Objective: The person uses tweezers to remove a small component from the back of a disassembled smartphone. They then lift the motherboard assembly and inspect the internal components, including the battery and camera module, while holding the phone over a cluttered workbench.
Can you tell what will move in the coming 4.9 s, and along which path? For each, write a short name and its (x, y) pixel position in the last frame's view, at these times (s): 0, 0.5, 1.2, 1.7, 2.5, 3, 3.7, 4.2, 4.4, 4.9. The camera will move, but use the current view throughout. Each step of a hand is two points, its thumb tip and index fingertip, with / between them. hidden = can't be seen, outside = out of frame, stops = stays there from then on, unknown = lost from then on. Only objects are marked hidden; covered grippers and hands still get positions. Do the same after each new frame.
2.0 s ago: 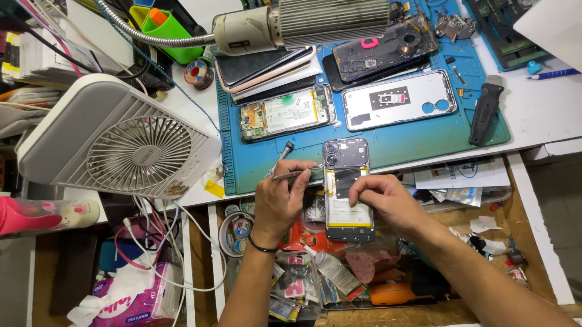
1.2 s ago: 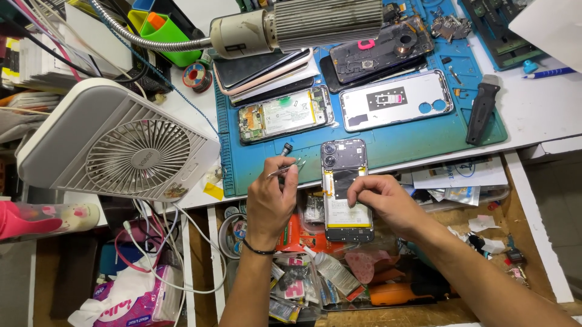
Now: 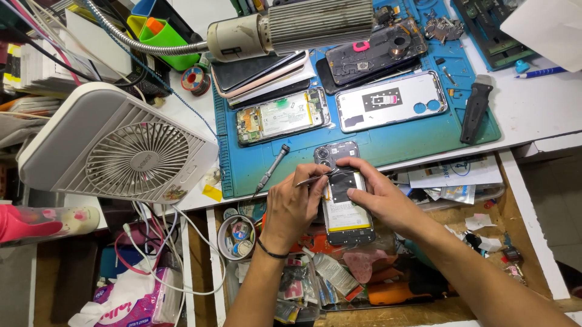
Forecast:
metal tweezers: (309, 181) (312, 179) (309, 180) (307, 185) (328, 188) stops
left hand: (322, 177)/(320, 177) (327, 177)/(322, 176) (322, 176)/(320, 177) (326, 180)/(319, 178) (343, 182)/(338, 178) stops
right hand: (351, 197)/(337, 164) (350, 197)/(345, 175) (351, 196)/(344, 178) (353, 197)/(344, 164) (350, 192)/(358, 135) stops

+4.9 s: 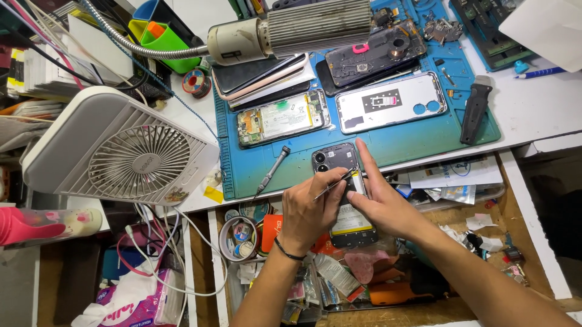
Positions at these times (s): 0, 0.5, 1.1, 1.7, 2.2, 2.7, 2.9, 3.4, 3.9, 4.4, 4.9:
metal tweezers: (328, 190) (329, 191) (332, 194) (330, 192) (313, 185) (262, 181) (246, 180) stops
black motherboard cover with flap: (336, 159) (335, 160) (336, 160) (336, 159) (338, 161) (336, 161) (337, 162) (340, 162) (341, 163) (343, 162) (348, 162)
left hand: (343, 181)/(338, 182) (344, 182)/(340, 182) (347, 182)/(347, 184) (343, 181)/(344, 182) (329, 176)/(326, 175) (244, 174)/(245, 163) (250, 179)/(245, 164) (360, 211)/(348, 181) (348, 191)/(342, 181) (339, 179)/(335, 167) (332, 177)/(368, 124)
right hand: (353, 193)/(359, 134) (352, 195)/(359, 136) (351, 194)/(356, 135) (353, 194)/(359, 134) (353, 196)/(357, 138) (352, 193)/(358, 135) (352, 195)/(358, 137) (355, 187)/(363, 134) (365, 205)/(359, 137) (357, 193)/(357, 140) (357, 189)/(364, 137)

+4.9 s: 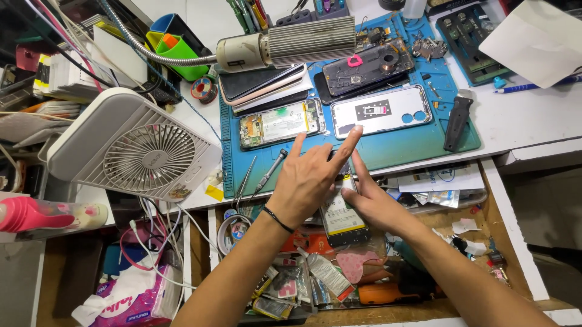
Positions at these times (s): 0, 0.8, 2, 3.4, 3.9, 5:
black motherboard cover with flap: (340, 165) (328, 165) (324, 163) (337, 167) (343, 172) (340, 160)
left hand: (325, 180)/(357, 130) (322, 190)/(307, 155) (323, 192)/(287, 160) (316, 176)/(336, 144) (327, 180)/(366, 126) (337, 173)/(375, 137)

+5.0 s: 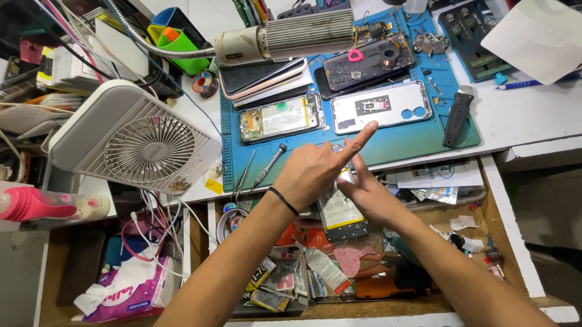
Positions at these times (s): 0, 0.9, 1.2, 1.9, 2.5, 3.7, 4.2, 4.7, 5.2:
black motherboard cover with flap: (337, 151) (338, 150) (338, 150) (335, 154) (333, 158) (326, 154) (318, 137) (314, 143) (314, 143)
left hand: (335, 164)/(373, 127) (336, 167)/(372, 128) (339, 167)/(378, 136) (329, 167)/(359, 121) (324, 171)/(336, 120) (313, 149)/(327, 106) (312, 130)/(291, 71) (303, 134)/(288, 73) (306, 134)/(292, 74)
right hand: (334, 184)/(350, 141) (340, 187)/(343, 148) (339, 187)/(340, 150) (339, 185)/(347, 141) (339, 183)/(345, 137) (340, 178)/(345, 137) (339, 179)/(344, 140) (349, 181)/(345, 138) (349, 181)/(345, 138)

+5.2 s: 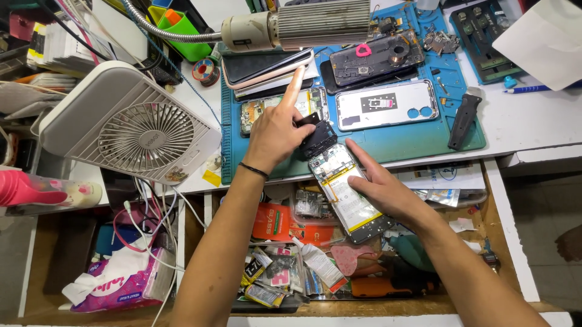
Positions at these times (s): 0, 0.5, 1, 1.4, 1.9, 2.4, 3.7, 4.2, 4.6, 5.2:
left hand: (310, 129)/(299, 66) (310, 128)/(306, 69) (318, 123)/(323, 90) (328, 118)/(328, 118) (329, 116)/(325, 121) (329, 118)/(327, 121) (329, 117)/(331, 117) (327, 117)/(329, 118) (334, 119)/(337, 119) (329, 120)/(331, 120)

